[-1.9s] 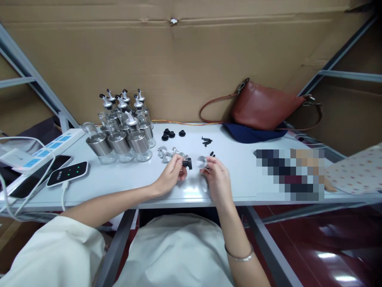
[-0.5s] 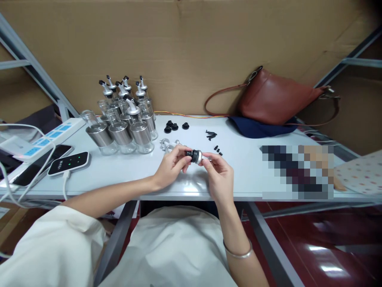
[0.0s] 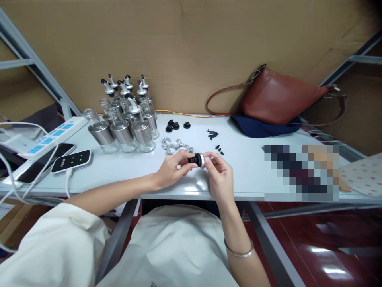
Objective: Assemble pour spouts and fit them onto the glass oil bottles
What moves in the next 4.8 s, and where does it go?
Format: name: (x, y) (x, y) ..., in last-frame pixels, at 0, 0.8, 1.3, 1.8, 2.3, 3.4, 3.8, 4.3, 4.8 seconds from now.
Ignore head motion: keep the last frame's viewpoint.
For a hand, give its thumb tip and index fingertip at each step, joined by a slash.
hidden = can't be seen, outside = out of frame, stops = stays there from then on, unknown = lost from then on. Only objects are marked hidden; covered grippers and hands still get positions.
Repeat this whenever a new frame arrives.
silver pour spout: (203, 160) (200, 155) (195, 157) (193, 160) (195, 151) (195, 153) (193, 155) (193, 160) (195, 164)
left hand: (197, 166)/(193, 161) (197, 158)/(195, 155) (198, 163)/(190, 158) (195, 170)/(187, 162) (194, 161)/(195, 154) (194, 157)/(194, 140) (196, 158)/(196, 152) (198, 165)/(197, 158) (200, 170)/(199, 161)
right hand: (204, 158)/(199, 156) (199, 161)/(197, 153) (195, 163)/(194, 158) (193, 169)/(193, 163) (195, 163)/(200, 158) (200, 162)/(203, 159) (199, 161)/(201, 156) (199, 162)/(201, 164) (200, 161)/(205, 168)

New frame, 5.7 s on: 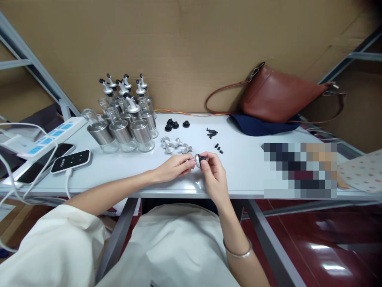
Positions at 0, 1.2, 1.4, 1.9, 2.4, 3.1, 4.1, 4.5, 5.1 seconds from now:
silver pour spout: (196, 161) (196, 155) (195, 155) (193, 150) (194, 155) (192, 156) (198, 165) (196, 160) (196, 160)
black ribbed stopper: (202, 161) (197, 162) (196, 160) (194, 157) (193, 160) (193, 162) (196, 172) (194, 165) (194, 165)
black spout lever: hidden hidden hidden hidden (211, 136) (207, 150) (201, 155) (198, 151) (198, 151)
left hand: (197, 161)/(188, 170) (194, 157)/(190, 147) (197, 163)/(195, 155) (193, 156)/(197, 151) (196, 163)/(199, 154) (196, 168)/(196, 149) (197, 177)/(201, 144) (197, 169)/(201, 147) (197, 170)/(200, 147)
right hand: (202, 159)/(199, 157) (198, 160)/(201, 167) (197, 161)/(199, 167) (219, 134)/(214, 131) (214, 135)/(210, 136) (208, 154)/(208, 154) (205, 156)/(200, 156) (205, 158)/(198, 151) (204, 159)/(197, 153)

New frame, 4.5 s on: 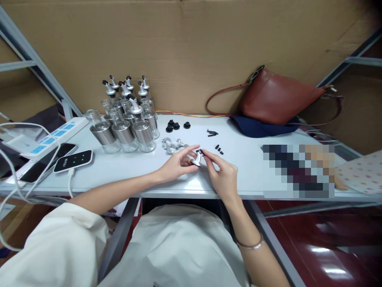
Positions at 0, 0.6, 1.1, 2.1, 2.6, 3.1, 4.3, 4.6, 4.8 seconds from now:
silver pour spout: (198, 160) (197, 160) (196, 156) (201, 155) (213, 153) (212, 162) (217, 139) (218, 140) (217, 144)
black ribbed stopper: (196, 166) (195, 166) (195, 162) (200, 162) (207, 167) (214, 173) (215, 150) (215, 151) (214, 154)
black spout lever: (199, 151) (199, 151) (198, 148) (203, 147) (214, 145) (209, 154) (218, 120) (222, 123) (222, 128)
glass oil bottle with steel sleeve: (124, 133) (124, 133) (124, 133) (124, 133) (126, 133) hidden (204, 169) stops
left hand: (198, 169)/(202, 147) (198, 170)/(202, 148) (195, 164)/(197, 145) (197, 167)/(204, 145) (130, 112)/(114, 89) unknown
right hand: (206, 158)/(200, 151) (205, 159)/(199, 153) (194, 166)/(198, 147) (198, 164)/(203, 148) (207, 161)/(200, 156) (202, 164)/(203, 169) (205, 157)/(207, 140) (206, 158)/(211, 143) (207, 157)/(210, 147)

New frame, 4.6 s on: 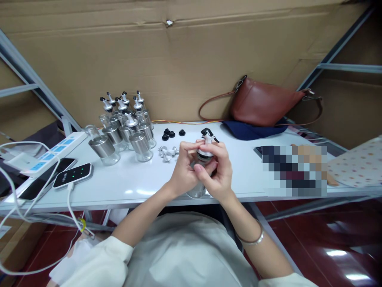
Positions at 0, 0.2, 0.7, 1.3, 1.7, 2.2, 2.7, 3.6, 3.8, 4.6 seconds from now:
silver pour spout: (207, 147) (206, 151) (204, 153) (106, 123) (110, 123) stops
black ribbed stopper: (205, 158) (204, 161) (202, 162) (108, 130) (112, 130) stops
black spout lever: (207, 132) (207, 137) (204, 142) (97, 114) (103, 116) stops
glass oil bottle with steel sleeve: (198, 175) (198, 177) (197, 178) (119, 149) (122, 146) stops
left hand: (220, 169)/(201, 150) (220, 169)/(198, 154) (215, 169)/(196, 155) (122, 128)/(101, 123) (122, 128)/(97, 117) (184, 163)/(185, 156) (196, 163)/(196, 164) (196, 163)/(191, 168) stops
right hand: (197, 164)/(199, 150) (198, 163)/(199, 154) (203, 166)/(196, 157) (197, 166)/(194, 167) (184, 180)/(191, 187) (187, 177)/(194, 186) (200, 164)/(198, 163) (210, 160)/(208, 161) (219, 158)/(219, 158) (202, 164)/(197, 161)

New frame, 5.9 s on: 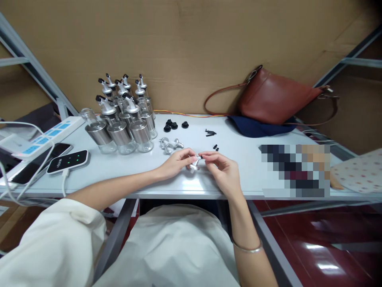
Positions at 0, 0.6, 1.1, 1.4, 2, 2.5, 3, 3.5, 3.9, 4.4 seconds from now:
silver pour spout: (195, 163) (197, 164) (203, 160) (206, 157) (205, 158) (210, 162) (204, 154) (200, 157) (200, 156) (202, 155)
black ribbed stopper: (185, 124) (185, 124) (185, 124) (185, 124) (188, 124) (195, 163) (192, 158) (192, 158) (192, 155) (195, 155)
left hand: (200, 158)/(198, 161) (201, 159)/(199, 162) (199, 149)/(198, 151) (181, 120)/(184, 122) (184, 120)/(186, 121) (193, 158)/(188, 160) (187, 157)/(189, 160) (190, 156)/(187, 158) (190, 155)/(186, 159) (193, 155)/(188, 160)
right hand: (206, 162)/(203, 162) (205, 158)/(202, 158) (210, 155)/(209, 156) (214, 153)/(214, 155) (213, 153)/(214, 156) (218, 156)/(215, 156) (212, 157)/(214, 154) (205, 159)/(207, 158) (206, 160)/(208, 162) (206, 158)/(208, 151)

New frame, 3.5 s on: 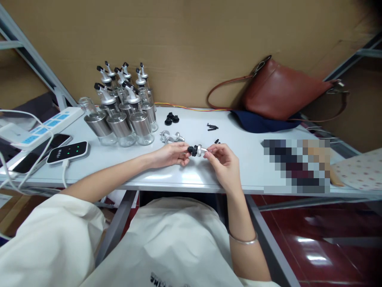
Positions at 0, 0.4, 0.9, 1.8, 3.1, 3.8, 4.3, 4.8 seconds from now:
silver pour spout: (201, 151) (202, 150) (204, 149) (198, 156) (200, 151) (198, 151) (194, 153) (193, 154)
black ribbed stopper: (193, 151) (193, 148) (196, 148) (192, 154) (198, 155) (197, 155) (194, 157) (193, 158)
left hand: (191, 150)/(187, 152) (191, 149)/(186, 153) (194, 148)/(189, 153) (194, 150)/(186, 160) (198, 159)/(195, 151) (199, 162)/(196, 152) (196, 164)/(192, 156) (194, 165)/(191, 157)
right hand: (206, 152)/(209, 152) (207, 154)/(209, 155) (207, 152)/(209, 144) (200, 157)/(201, 157) (200, 158)/(199, 151) (198, 159)/(200, 154) (196, 162)/(195, 155) (195, 164)/(196, 159)

